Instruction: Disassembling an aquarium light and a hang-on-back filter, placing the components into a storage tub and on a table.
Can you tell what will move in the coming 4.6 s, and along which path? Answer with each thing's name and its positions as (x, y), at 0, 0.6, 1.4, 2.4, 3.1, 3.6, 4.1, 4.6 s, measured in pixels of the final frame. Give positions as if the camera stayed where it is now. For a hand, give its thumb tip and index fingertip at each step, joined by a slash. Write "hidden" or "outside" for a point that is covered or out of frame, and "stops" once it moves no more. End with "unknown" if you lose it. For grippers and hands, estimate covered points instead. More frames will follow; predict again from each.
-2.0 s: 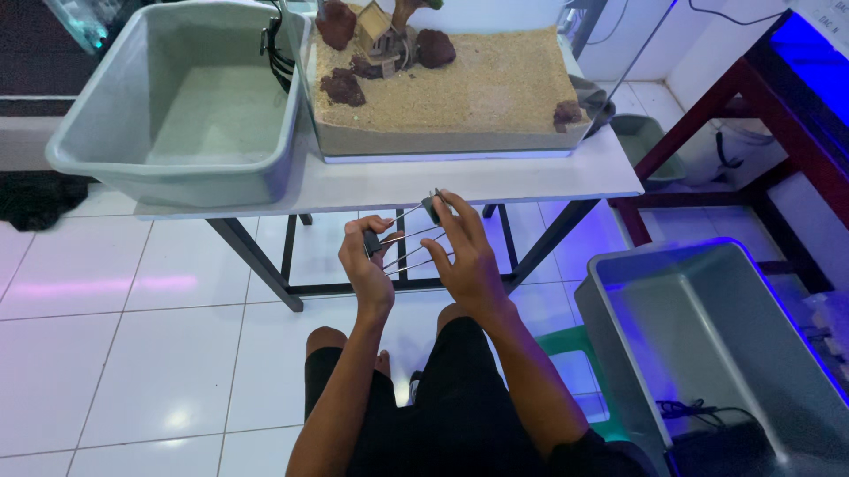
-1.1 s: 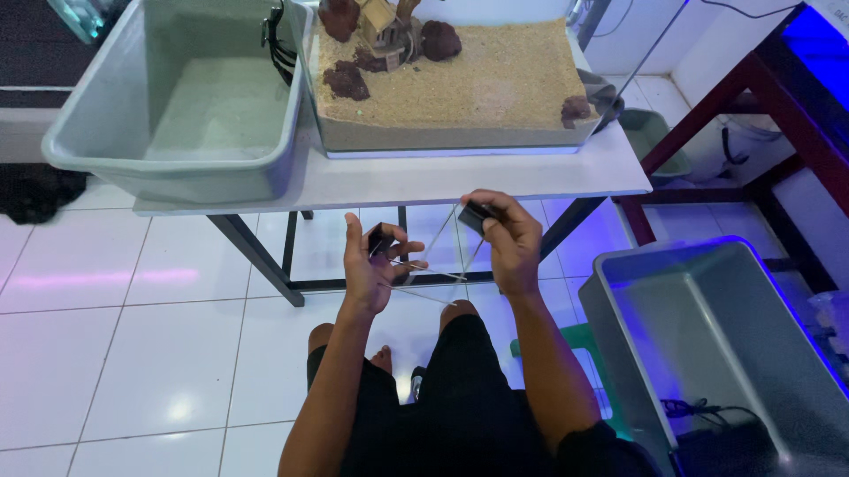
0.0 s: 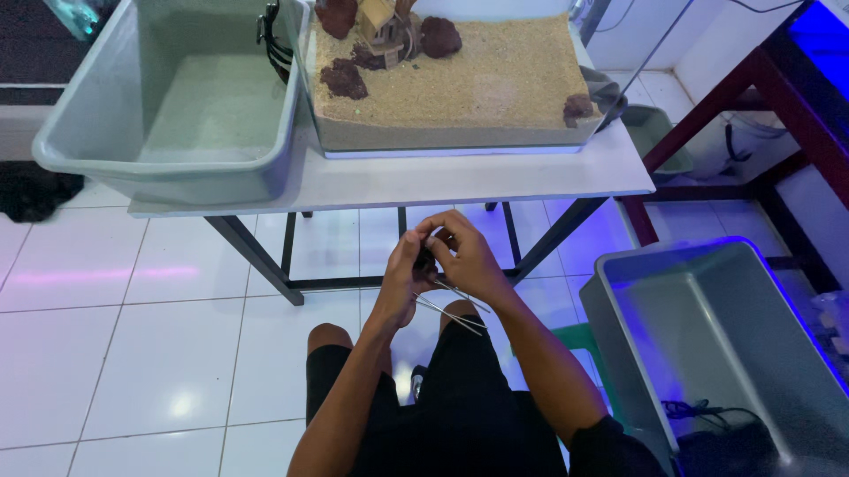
black light bracket with metal wire legs: (421, 262) (412, 253) (422, 229) (453, 234) (599, 254) (693, 311) (760, 377) (764, 386)
black light bracket with metal wire legs: (427, 262) (419, 256) (431, 227) (463, 232) (618, 254) (718, 318) (788, 388) (789, 395)
left hand: (415, 232)/(441, 236) (417, 231)/(426, 253) (436, 248)/(419, 209) (460, 278)/(454, 223) (605, 297)/(615, 243) (690, 352)/(692, 315) (757, 410)/(754, 397) (776, 404)/(782, 401)
right hand: (431, 247)/(421, 236) (417, 284)/(413, 241) (426, 285)/(435, 246) (466, 287)/(471, 245) (600, 313)/(618, 273) (686, 366)/(713, 337) (748, 429)/(781, 410) (742, 421)/(785, 409)

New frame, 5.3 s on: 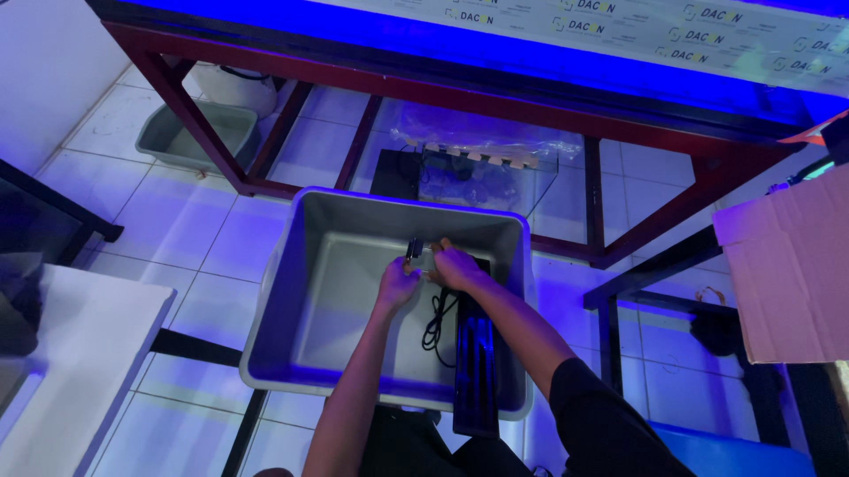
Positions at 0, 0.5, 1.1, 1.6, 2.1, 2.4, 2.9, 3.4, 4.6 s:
black light bracket with metal wire legs: (418, 248) (410, 253) (407, 257) (404, 260) (404, 260) (404, 260) (404, 260) (404, 260) hidden
left hand: (434, 269)/(421, 258) (430, 273)/(416, 268) (398, 305)/(400, 280) outside/(297, 398) outside outside outside outside outside
right hand: (421, 287)/(429, 253) (424, 288)/(425, 252) (402, 330)/(402, 270) (368, 464)/(364, 368) outside outside outside outside outside

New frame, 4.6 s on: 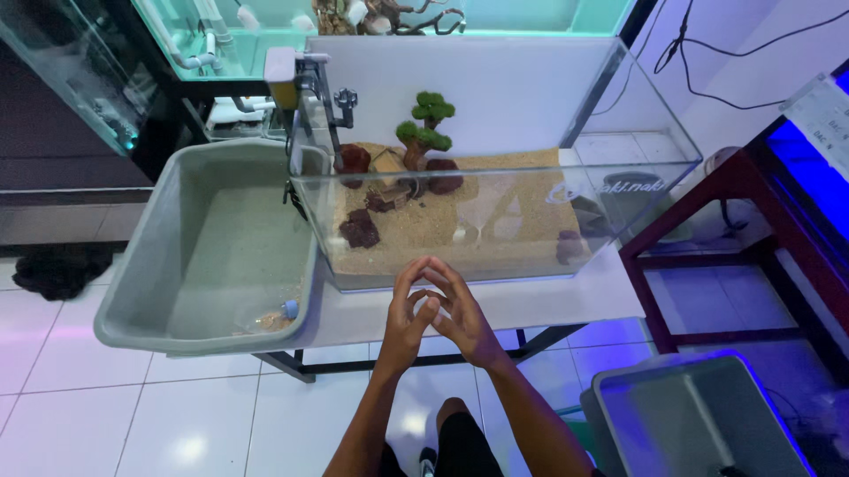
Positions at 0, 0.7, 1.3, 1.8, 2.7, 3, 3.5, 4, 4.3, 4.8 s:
hang-on-back filter with white lid and black cord: (287, 80) (287, 80) (287, 80) (305, 114) (299, 105) (282, 81) (272, 40) (341, 142) (389, 173) (425, 252)
small dark filter skimmer cap: (346, 102) (346, 102) (346, 102) (340, 93) (326, 76) (323, 44) outside (444, 110) (484, 160) (492, 265)
gray filter intake tube: (332, 133) (332, 133) hidden hidden hidden (311, 91) (322, 59) (430, 187) (461, 220) (471, 299)
left hand: (440, 305)/(429, 265) (444, 188)/(403, 145) (297, 84)/(244, 43) (294, 102)/(264, 41) (288, 96)/(265, 29) (276, 70)/outside outside (393, 157)/(301, 34) (444, 200)/(374, 88) (458, 301)/(421, 213)
right hand: (430, 325)/(433, 267) (444, 220)/(429, 145) (311, 92)/(312, 10) (303, 113)/(291, 51) (285, 85)/(285, 43) (271, 45)/outside outside (420, 143)/(384, 38) (455, 194)/(437, 105) (468, 294)/(465, 224)

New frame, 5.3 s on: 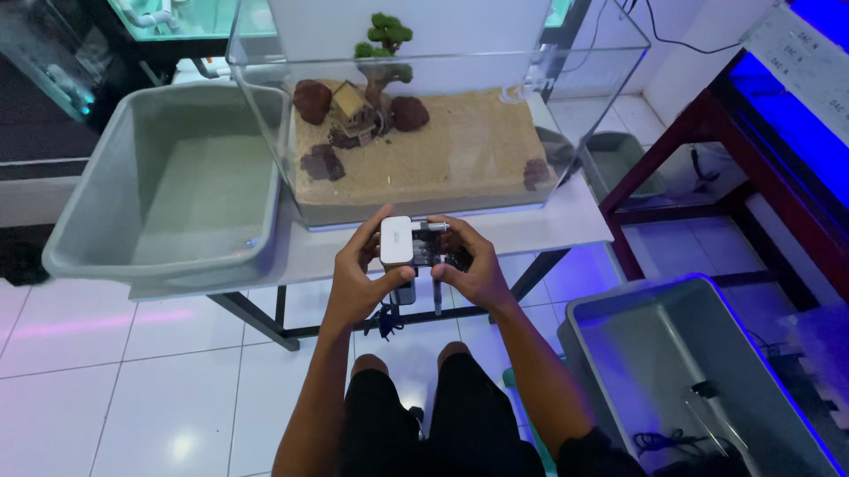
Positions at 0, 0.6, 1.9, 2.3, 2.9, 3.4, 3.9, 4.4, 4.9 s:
hang-on-back filter with white lid and black cord: (403, 248) (401, 332) (383, 249) (388, 251) (372, 251) (365, 249) (342, 271) (300, 277) (295, 274)
small dark filter skimmer cap: (458, 257) (454, 351) (430, 261) (437, 267) (429, 257) (417, 251) (402, 228) (369, 237) (368, 236)
gray filter intake tube: (438, 291) (432, 377) (414, 292) (423, 296) (422, 298) (407, 288) (386, 298) (358, 297) (354, 291)
left hand: (420, 283)/(389, 216) (408, 369)/(395, 291) (373, 261)/(379, 222) (376, 260)/(381, 223) (351, 250)/(358, 218) (348, 249)/(347, 217) (330, 273)/(327, 241) (281, 280)/(286, 250) (271, 276)/(278, 247)
right hand: (433, 281)/(433, 223) (431, 374)/(437, 304) (419, 275)/(417, 229) (453, 257)/(427, 230) (419, 279)/(413, 252) (422, 273)/(417, 256) (405, 244)/(400, 245) (375, 251)/(374, 233) (388, 252)/(385, 242)

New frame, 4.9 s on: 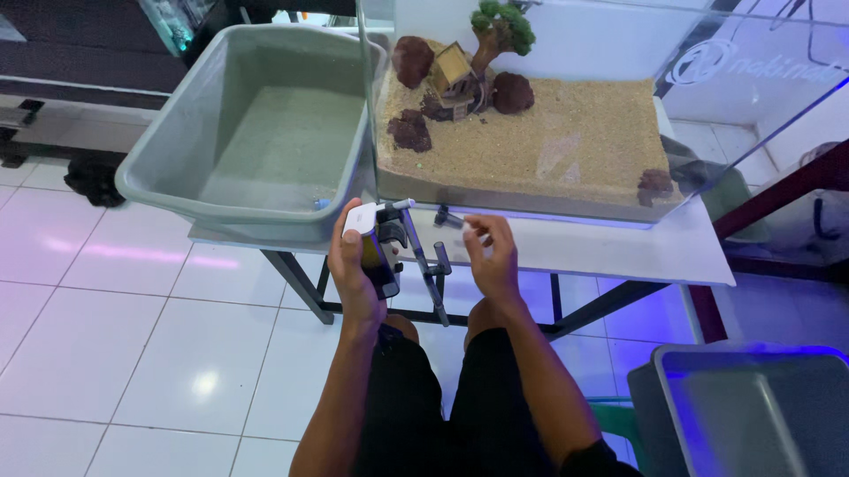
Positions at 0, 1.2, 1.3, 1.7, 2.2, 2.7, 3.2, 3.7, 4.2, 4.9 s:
hang-on-back filter with white lid and black cord: (373, 241) (412, 258) (415, 259) (418, 255) (413, 251) (413, 256) (402, 256) (409, 257) (441, 261) (489, 256)
gray filter intake tube: (434, 274) (471, 280) (473, 280) (474, 277) (470, 277) (471, 281) (466, 279) (471, 282) (495, 290) (530, 288)
left hand: (349, 238)/(357, 207) (394, 252)/(406, 229) (401, 252)/(410, 228) (406, 243)/(415, 221) (403, 243)/(412, 222) (399, 249)/(411, 226) (381, 249)/(398, 230) (378, 251)/(398, 229) (416, 253)/(439, 230) (485, 256)/(491, 227)
right hand: (468, 239)/(468, 228) (456, 284)/(441, 288) (458, 283)/(442, 288) (459, 278)/(446, 283) (457, 278)/(445, 284) (457, 280)/(441, 289) (451, 296)/(438, 282) (468, 305)/(450, 292) (488, 299)/(472, 287) (513, 290)/(504, 286)

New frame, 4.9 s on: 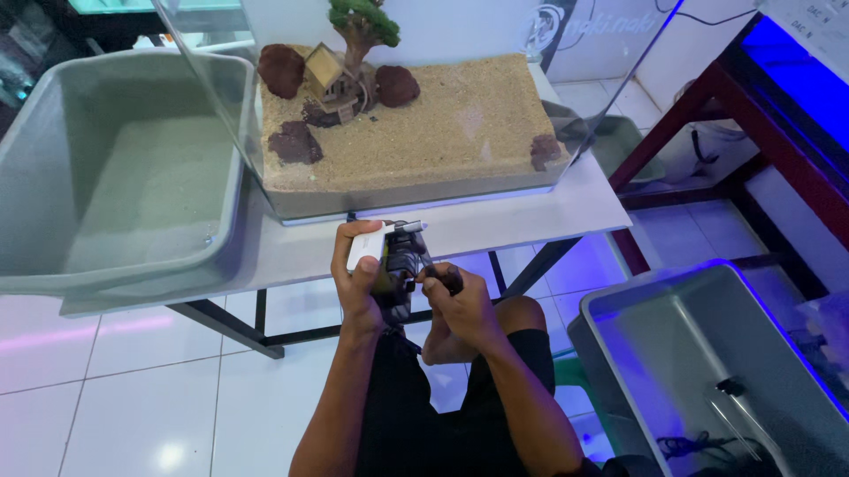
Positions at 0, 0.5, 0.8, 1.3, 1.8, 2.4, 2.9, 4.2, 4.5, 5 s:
hang-on-back filter with white lid and black cord: (385, 262) (381, 258) (371, 266) (330, 238) (302, 248) (342, 242) (337, 239) (324, 244) stops
gray filter intake tube: (446, 280) (439, 279) (446, 282) (401, 315) (411, 299) (500, 255) (480, 249) (406, 241) (405, 235) (428, 273)
left hand: (375, 265)/(383, 232) (371, 265)/(374, 233) (341, 268)/(367, 237) (277, 241)/(307, 200) (228, 265)/(274, 213) (327, 239)/(302, 234) (331, 241)/(302, 234) (349, 275)/(291, 230) (351, 274)/(279, 227) (399, 280)/(366, 254)
right hand: (430, 285)/(422, 283) (424, 278)/(424, 274) (429, 285)/(420, 301) (376, 350)/(377, 278) (392, 315)/(384, 298) (433, 228)/(424, 213) (422, 237)/(408, 217) (394, 254)/(398, 219) (382, 255)/(401, 205) (435, 240)/(419, 230)

